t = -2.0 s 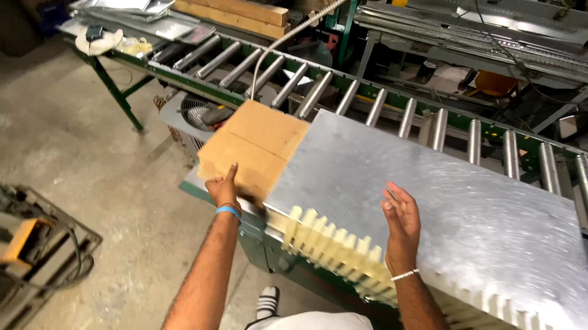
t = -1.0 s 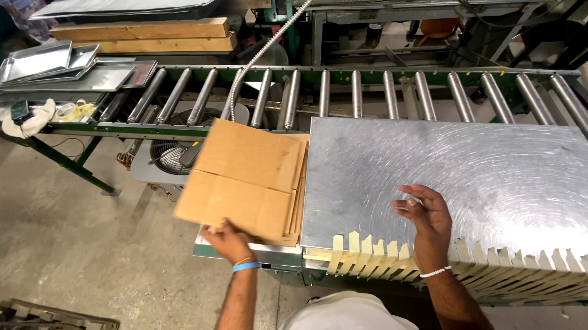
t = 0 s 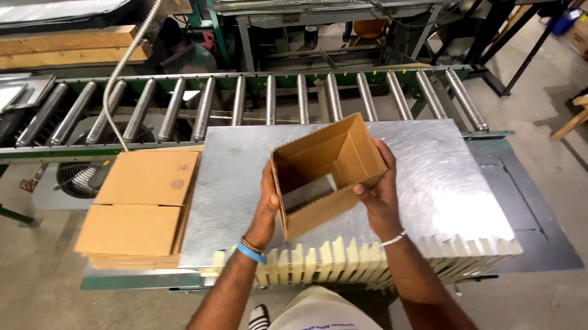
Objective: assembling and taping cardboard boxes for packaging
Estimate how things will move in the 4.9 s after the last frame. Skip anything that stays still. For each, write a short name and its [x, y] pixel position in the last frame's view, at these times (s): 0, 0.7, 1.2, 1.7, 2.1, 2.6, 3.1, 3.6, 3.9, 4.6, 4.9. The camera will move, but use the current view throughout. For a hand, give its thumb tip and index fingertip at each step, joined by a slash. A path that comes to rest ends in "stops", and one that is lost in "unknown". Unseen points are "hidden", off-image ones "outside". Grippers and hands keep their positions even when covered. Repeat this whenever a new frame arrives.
brown cardboard box: [326, 174] [316, 166] [310, 168] [308, 168] [308, 170] [309, 171] [310, 172] [308, 171] [306, 171] [305, 170] [311, 170]
strip of masking tape: [218, 262] [218, 262] [218, 262] [218, 262] [226, 270] [213, 322] [307, 194] [306, 148] [297, 150] [299, 150] [302, 150]
left hand: [277, 193]/[272, 151] [270, 134]/[273, 115] [304, 195]/[296, 146] [225, 204]/[223, 201] [228, 255]/[229, 250] [225, 294]/[224, 298] [294, 173]/[285, 170] [267, 132]/[263, 132] [257, 147]/[254, 148] [259, 153]/[256, 157] [266, 157]/[260, 161]
right hand: [356, 187]/[381, 141] [340, 158]/[359, 125] [331, 162]/[330, 139] [333, 162]/[334, 145] [332, 162]/[333, 149] [331, 160]/[324, 143] [328, 157]/[319, 144] [327, 147]/[328, 150] [327, 145]/[332, 154] [329, 127]/[332, 144] [333, 129]/[335, 146]

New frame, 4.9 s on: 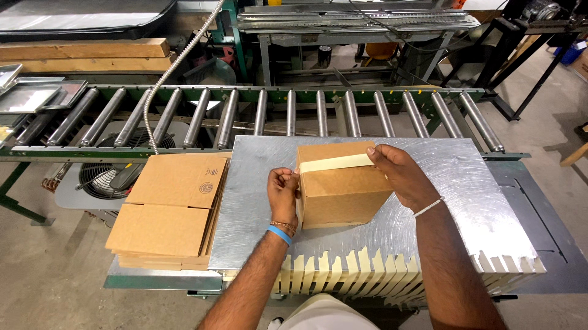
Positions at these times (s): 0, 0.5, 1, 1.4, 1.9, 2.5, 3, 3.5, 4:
strip of masking tape: [334, 163] [335, 163] [340, 163] [345, 158] [342, 164] [355, 164] [345, 167] [342, 166] [338, 165]
left hand: [297, 169]/[290, 172] [292, 165]/[286, 162] [320, 181]/[317, 154] [316, 179]/[312, 153] [318, 178]/[313, 153] [344, 182]/[347, 155] [343, 191]/[317, 161] [327, 192]/[305, 161] [321, 194]/[298, 161]
right hand: [369, 145]/[369, 162] [365, 148]/[367, 163] [372, 164]/[376, 166] [393, 151]/[399, 151] [386, 159]/[391, 164] [380, 160]/[380, 167] [381, 163]/[382, 169] [375, 180]/[368, 185] [394, 168]/[375, 170]

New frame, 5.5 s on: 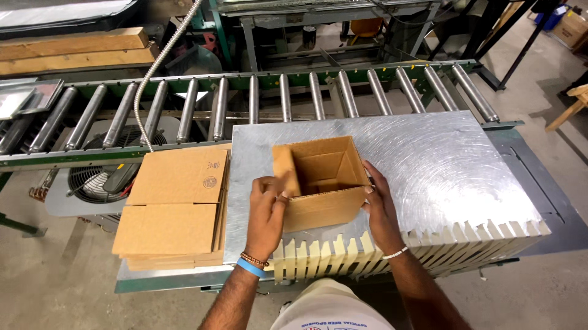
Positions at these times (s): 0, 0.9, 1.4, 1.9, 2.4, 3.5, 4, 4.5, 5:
strip of masking tape: [278, 261] [278, 261] [278, 261] [283, 281] outside [303, 172] [306, 171] [327, 148] [387, 188]
left hand: [286, 192]/[289, 196] [274, 200]/[265, 181] [278, 237]/[281, 232] [271, 290]/[265, 284] [310, 328]/[296, 323] [266, 176]/[257, 174] [264, 182]/[253, 174] [295, 191]/[260, 151] [309, 182]/[309, 168]
right hand: [368, 187]/[366, 161] [336, 184]/[336, 170] [336, 178]/[335, 164] [333, 178]/[324, 168] [332, 175]/[320, 167] [339, 173]/[351, 185] [330, 178]/[341, 185] [359, 179]/[356, 179] [432, 209]/[434, 225]

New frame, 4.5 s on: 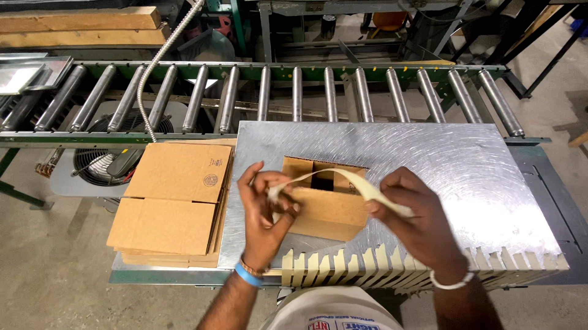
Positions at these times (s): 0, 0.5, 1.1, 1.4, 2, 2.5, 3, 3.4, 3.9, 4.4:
strip of masking tape: [336, 172] [402, 252] [323, 196] [323, 199] [319, 184] [315, 184] [321, 187] stops
left hand: [297, 209]/[262, 164] [313, 196]/[315, 180] [312, 193]/[316, 185] [321, 192]/[331, 184] [284, 183]/[289, 175] [278, 179]/[277, 178] [287, 179]/[283, 180] [286, 178]/[284, 182] [278, 179]/[279, 186] [297, 203]/[297, 175]
right hand: [369, 205]/[365, 204] [457, 282]/[453, 289] [345, 178]/[338, 175] [346, 181]/[351, 188] [350, 181]/[351, 185] [353, 189]/[363, 198] [360, 193]/[373, 202] [359, 194]/[371, 203] [357, 192]/[369, 201] [352, 191]/[356, 204]

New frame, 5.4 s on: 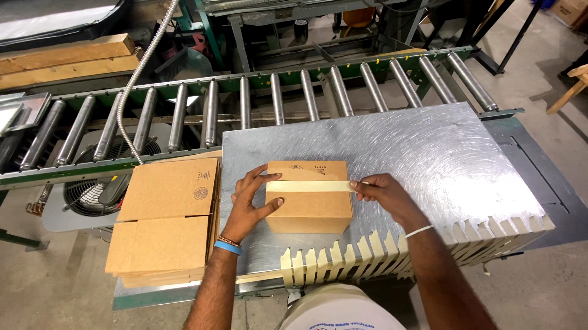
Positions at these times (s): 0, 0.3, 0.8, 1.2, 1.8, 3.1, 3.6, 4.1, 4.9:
brown cardboard box: [309, 196] [310, 196] [307, 196] [308, 196] [292, 195] [309, 189] [389, 194] [475, 138] [480, 109]
strip of masking tape: [309, 186] [314, 185] [315, 187] [310, 187] [286, 182] [305, 176] [387, 169] [480, 131] [495, 94]
left hand: [282, 203]/[279, 177] [284, 204]/[288, 170] [321, 212]/[301, 180] [292, 212]/[274, 184] [259, 205]/[251, 180] [269, 198]/[268, 170] [348, 192]/[339, 165] [478, 145]/[435, 130] [253, 193]/[252, 187]
right hand: [352, 183]/[358, 199] [348, 182]/[350, 198] [348, 181]/[352, 198] [345, 187]/[350, 207] [342, 182]/[338, 167] [342, 191]/[343, 179] [413, 191]/[416, 185] [467, 175]/[500, 151] [482, 166]/[495, 164]

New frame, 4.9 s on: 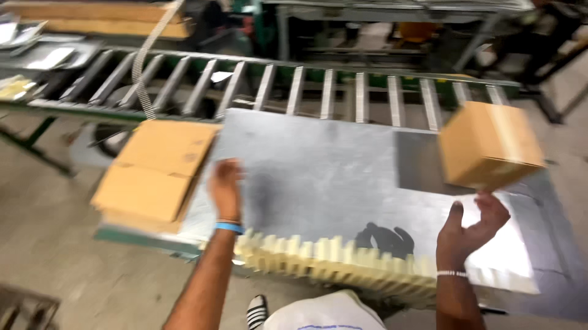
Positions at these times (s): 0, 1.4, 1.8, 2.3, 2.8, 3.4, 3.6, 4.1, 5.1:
brown cardboard box: [154, 170] [318, 161] [340, 168] stops
strip of masking tape: [243, 247] [243, 247] hidden hidden hidden [241, 250] [224, 286] [341, 197] [358, 150]
left hand: [235, 169]/[236, 164] [221, 161]/[236, 142] [308, 152]/[295, 120] [292, 133]/[321, 131] [248, 201]/[253, 191] [242, 238]/[243, 238] [229, 279]/[231, 285] [342, 146]/[335, 131] [328, 126]/[316, 113]
right hand: [462, 201]/[475, 202] [333, 206]/[359, 173] [360, 192]/[412, 146] [363, 159]/[405, 113] [373, 162]/[367, 142] [378, 169]/[357, 148] [384, 178]/[349, 144] [358, 139]/[338, 150] [364, 154]/[368, 159]

